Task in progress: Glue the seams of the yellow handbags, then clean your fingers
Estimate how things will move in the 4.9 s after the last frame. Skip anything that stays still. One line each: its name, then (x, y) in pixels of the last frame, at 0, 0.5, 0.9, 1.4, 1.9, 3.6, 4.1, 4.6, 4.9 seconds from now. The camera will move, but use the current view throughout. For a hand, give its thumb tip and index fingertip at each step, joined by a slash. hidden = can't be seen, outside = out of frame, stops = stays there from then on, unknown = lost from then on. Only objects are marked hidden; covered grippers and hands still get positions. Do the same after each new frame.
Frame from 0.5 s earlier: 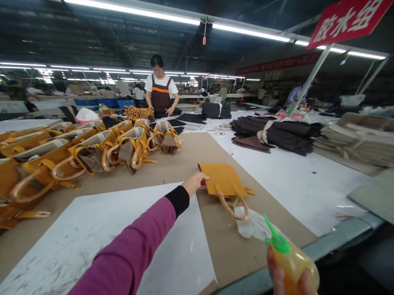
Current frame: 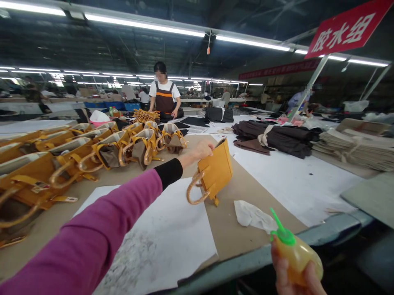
glue bottle with green nozzle: hidden hidden (204, 182) (193, 171) (196, 172) hidden hidden (198, 175) (197, 174)
yellow handbag with brown lining: (215, 170) (163, 217) (153, 222) (153, 227) (142, 222) hidden hidden hidden (122, 227)
left hand: (216, 153)/(216, 153) (149, 197)/(164, 196) (142, 215)/(154, 208) (167, 215)/(161, 215) (83, 208)/(73, 211) unknown

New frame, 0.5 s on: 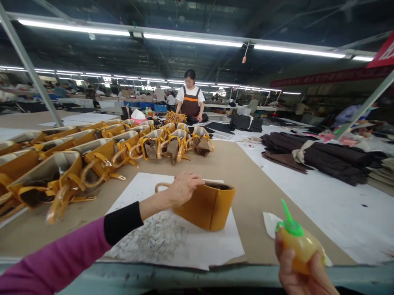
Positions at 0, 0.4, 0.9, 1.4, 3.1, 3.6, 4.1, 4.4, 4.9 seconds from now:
glue bottle with green nozzle: hidden (247, 181) (234, 171) (238, 172) hidden hidden (237, 175) stops
yellow handbag with brown lining: (205, 204) (199, 206) (196, 210) (189, 204) hidden hidden (112, 178) (187, 201) (190, 199)
left hand: (193, 185)/(205, 187) (190, 198)/(199, 195) (209, 203)/(203, 202) (146, 183)/(141, 183) unknown

